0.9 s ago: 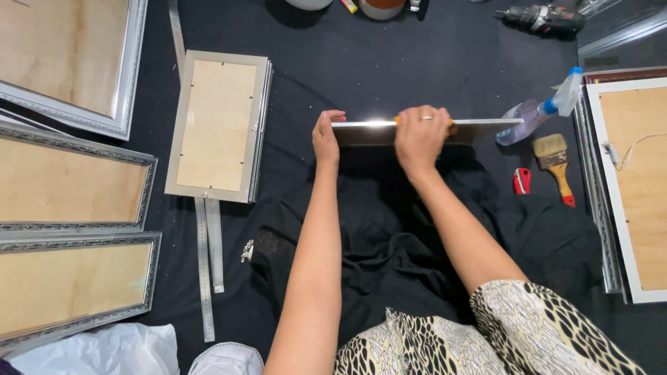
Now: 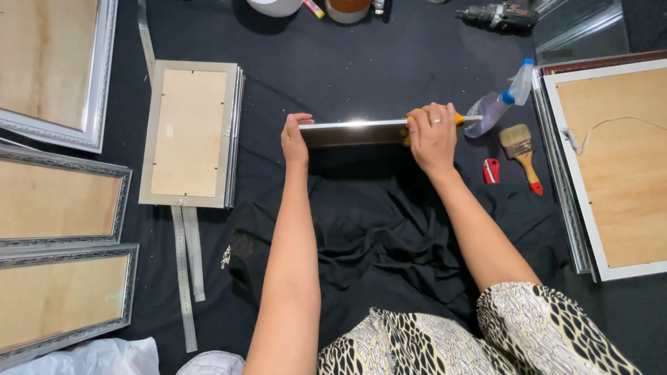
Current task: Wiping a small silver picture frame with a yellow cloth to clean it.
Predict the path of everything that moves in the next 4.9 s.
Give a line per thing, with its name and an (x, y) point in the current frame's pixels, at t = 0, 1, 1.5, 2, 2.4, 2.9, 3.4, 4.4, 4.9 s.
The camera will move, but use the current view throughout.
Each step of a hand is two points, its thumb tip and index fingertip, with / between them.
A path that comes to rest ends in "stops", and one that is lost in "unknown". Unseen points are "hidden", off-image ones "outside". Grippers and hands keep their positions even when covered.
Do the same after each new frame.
small silver picture frame: (384, 132) (390, 128) (385, 128) (370, 127) (367, 115) (431, 100) (413, 101) (402, 103) (401, 102)
yellow cloth: (432, 123) (340, 131) (447, 122) (456, 117) (462, 99) (439, 62) (385, 87) (429, 84) (385, 91)
left hand: (287, 117)/(310, 117) (290, 113)/(311, 113) (287, 113)/(287, 105) (421, 116)/(417, 111) (408, 98)/(409, 91) (384, 83)/(385, 79) (352, 99)/(351, 85) (349, 104)/(349, 89) (346, 104)/(345, 88)
right hand: (407, 118)/(412, 116) (336, 129)/(334, 116) (452, 117)/(453, 108) (484, 106)/(478, 97) (490, 93)/(475, 89) (459, 61)/(455, 46) (396, 78)/(387, 70) (464, 58)/(453, 63) (391, 75)/(396, 69)

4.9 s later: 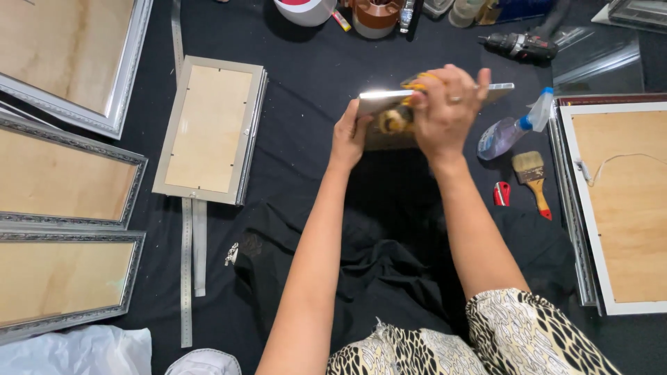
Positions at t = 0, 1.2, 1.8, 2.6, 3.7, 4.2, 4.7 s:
small silver picture frame: (422, 118) (416, 119) (386, 102) (401, 136) stops
yellow cloth: (409, 106) (428, 146) (450, 126) (426, 133) (447, 136) (342, 129) (470, 139)
left hand: (367, 116)/(368, 100) (363, 121)/(355, 99) (327, 114)/(317, 100) (307, 124)/(310, 109) (322, 109)/(324, 96) (319, 108)/(327, 102) (318, 110)/(331, 105)
right hand: (417, 91)/(421, 86) (453, 123)/(455, 114) (447, 111)/(453, 104) (416, 133)/(414, 126) (455, 129)/(459, 126) (337, 129)/(343, 119) (507, 124)/(495, 131)

